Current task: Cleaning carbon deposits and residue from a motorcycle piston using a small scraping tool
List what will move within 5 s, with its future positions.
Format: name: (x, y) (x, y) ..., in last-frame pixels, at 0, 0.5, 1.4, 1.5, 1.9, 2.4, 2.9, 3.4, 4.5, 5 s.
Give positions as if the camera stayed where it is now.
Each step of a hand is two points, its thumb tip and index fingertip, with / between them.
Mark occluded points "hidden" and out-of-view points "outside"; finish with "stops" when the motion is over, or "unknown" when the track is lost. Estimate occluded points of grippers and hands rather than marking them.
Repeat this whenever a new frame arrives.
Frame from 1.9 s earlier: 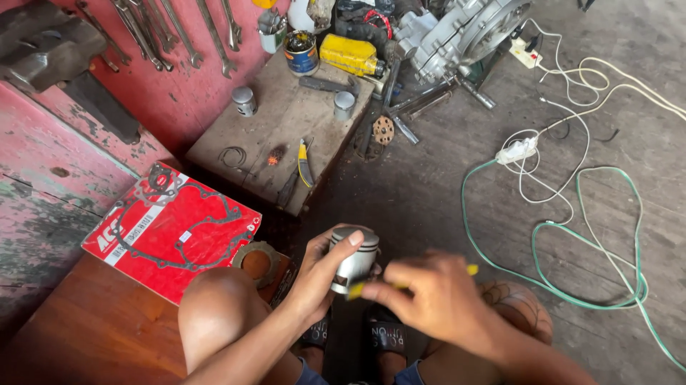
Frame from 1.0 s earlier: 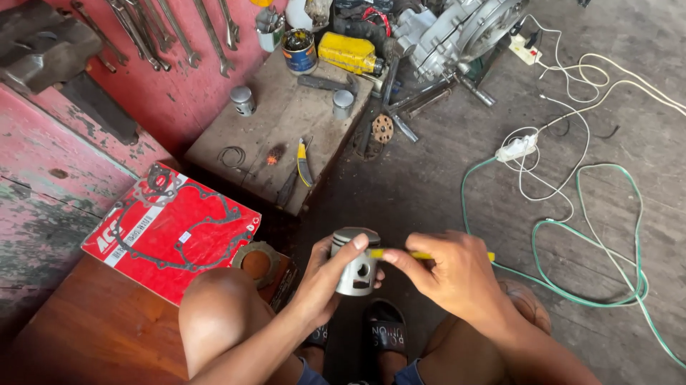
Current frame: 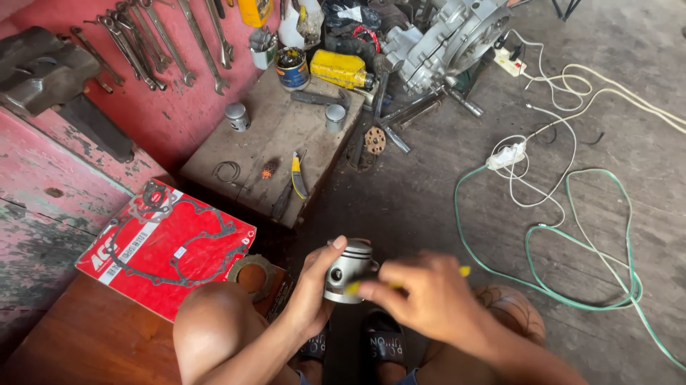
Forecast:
small yellow-handled brush: (405, 281) (403, 288) (420, 265) (407, 279) (402, 285) (395, 289) (400, 289) (407, 279) (412, 275) (419, 269)
left hand: (345, 242)/(371, 247) (355, 247)/(364, 251) (359, 252)/(362, 253) (354, 247)/(364, 251) (358, 246)/(361, 251) (339, 231)/(363, 246) (340, 233)/(370, 247) (336, 233)/(369, 246) (340, 233)/(371, 246) (348, 235)/(362, 251)
right hand: (364, 280)/(400, 289) (364, 286)/(396, 293) (366, 285)/(407, 290) (362, 285)/(401, 291) (360, 290)/(393, 296) (360, 284)/(391, 287) (368, 281)/(404, 292) (371, 279)/(408, 290) (372, 277)/(401, 286) (378, 283)/(406, 288)

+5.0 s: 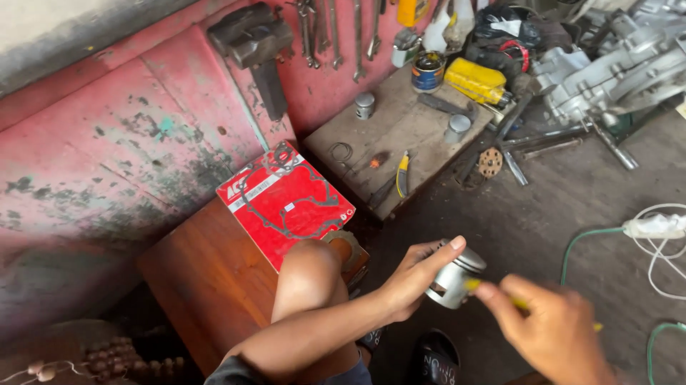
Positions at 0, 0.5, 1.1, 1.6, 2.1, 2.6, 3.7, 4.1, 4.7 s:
silver motorcycle piston: (454, 277) (453, 276) (452, 274) (449, 272) (448, 260) (455, 280) (459, 266) stops
small yellow-handled brush: (525, 305) (536, 300) (504, 315) (516, 309) (523, 312) (532, 304) (539, 296) stops
left hand: (462, 243)/(469, 263) (467, 249)/(470, 262) (466, 251)/(470, 265) (461, 248)/(471, 253) (443, 227)/(470, 254) (459, 242)/(481, 262) (479, 302)/(478, 250) (477, 292)/(468, 236) (479, 292)/(465, 236)
right hand: (473, 301)/(503, 318) (476, 297)/(504, 311) (475, 299)/(516, 322) (472, 295)/(503, 317) (470, 308)/(517, 327) (470, 299)/(509, 322) (505, 288)/(551, 319) (501, 280)/(542, 312) (498, 279)/(531, 308)

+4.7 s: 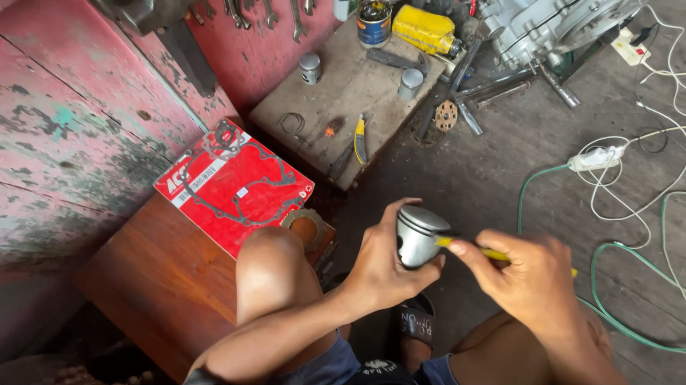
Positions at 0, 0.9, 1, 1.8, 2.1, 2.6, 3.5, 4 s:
small yellow-handled brush: (502, 257) (499, 253) (498, 254) (499, 261) (499, 257) (499, 261) (487, 244) (502, 245)
left hand: (441, 260)/(422, 203) (449, 268)/(441, 214) (450, 267)/(441, 213) (443, 272)/(434, 210) (438, 265)/(423, 202) (434, 262)/(417, 199) (422, 250)/(401, 186) (438, 249)/(430, 208)
right hand: (458, 242)/(493, 266) (463, 244)/(502, 270) (464, 243)/(502, 269) (463, 254)/(509, 278) (463, 247)/(513, 274) (460, 242)/(493, 278) (453, 230)/(478, 257) (468, 237)/(492, 265)

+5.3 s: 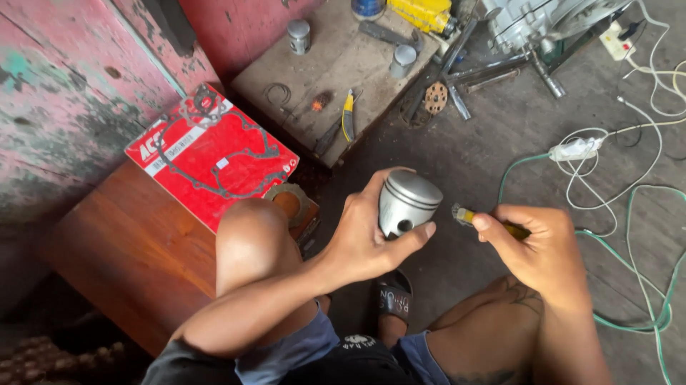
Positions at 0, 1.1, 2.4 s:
small yellow-handled brush: (510, 229) (503, 224) (446, 262)
left hand: (430, 229)/(414, 177) (434, 236)/(416, 179) (419, 191)/(419, 205)
right hand: (477, 213)/(488, 240) (469, 209)/(496, 240) (411, 250)/(436, 258)

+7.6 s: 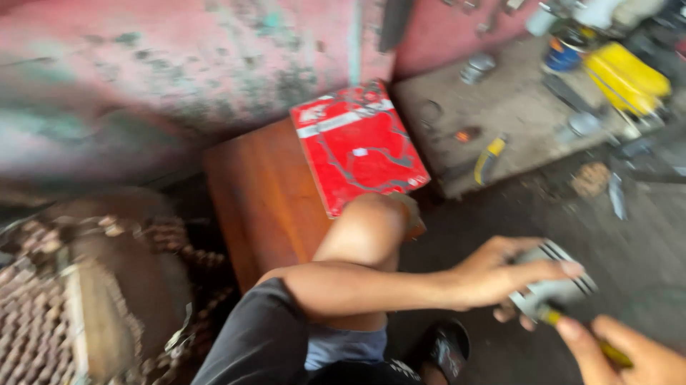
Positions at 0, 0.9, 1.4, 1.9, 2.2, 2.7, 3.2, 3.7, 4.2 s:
silver motorcycle piston: (549, 281) (548, 285) (550, 284) (557, 291) (578, 302) (512, 311) (438, 284) (399, 252) (394, 243)
small yellow-handled brush: (611, 352) (648, 348) (655, 347) (662, 352) (675, 365) (615, 347) (539, 317) (513, 270) (511, 272)
left hand: (578, 272)/(572, 284) (571, 270)/(573, 284) (576, 269)/(570, 285) (585, 275)/(579, 291) (609, 290)/(601, 298) (537, 297)/(530, 301) (452, 266)/(463, 265) (400, 230)/(429, 222) (395, 225)/(409, 233)
right hand: (621, 316)/(654, 369) (565, 312)/(605, 361) (571, 320)/(615, 369) (577, 322)/(623, 371) (595, 337)/outside (541, 336)/(589, 372) (472, 308)/(509, 333) (436, 274)/(483, 303) (458, 258)/(482, 297)

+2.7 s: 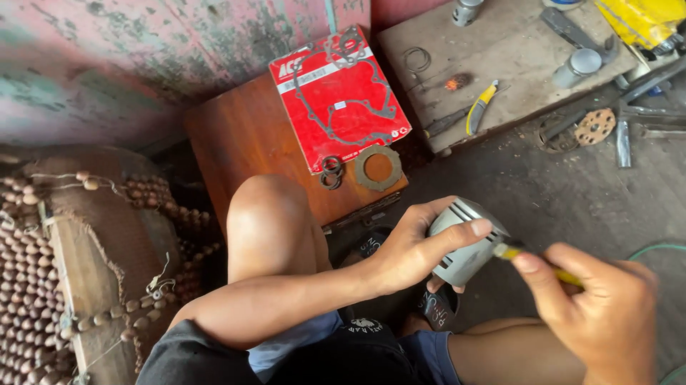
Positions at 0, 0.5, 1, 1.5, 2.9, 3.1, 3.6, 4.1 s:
silver motorcycle piston: (464, 243) (389, 217) (343, 183) (335, 172) (488, 232) (521, 241) (604, 278) (584, 260)
small yellow-handled brush: (570, 278) (489, 247) (455, 195) (464, 204) (583, 299) (628, 312) (669, 365) (623, 342)
left hand: (485, 226)/(486, 234) (398, 196)/(417, 199) (339, 157)/(376, 152) (329, 149)/(352, 163) (516, 216)/(512, 227) (557, 227)/(546, 237) (648, 272)/(637, 282) (625, 251)/(623, 265)
right hand: (499, 270)/(544, 304) (425, 242)/(461, 265) (383, 205)/(429, 232) (414, 194)/(439, 232) (541, 264)/(552, 295) (566, 285)/(585, 317) (599, 320)/(641, 379) (573, 304)/(620, 361)

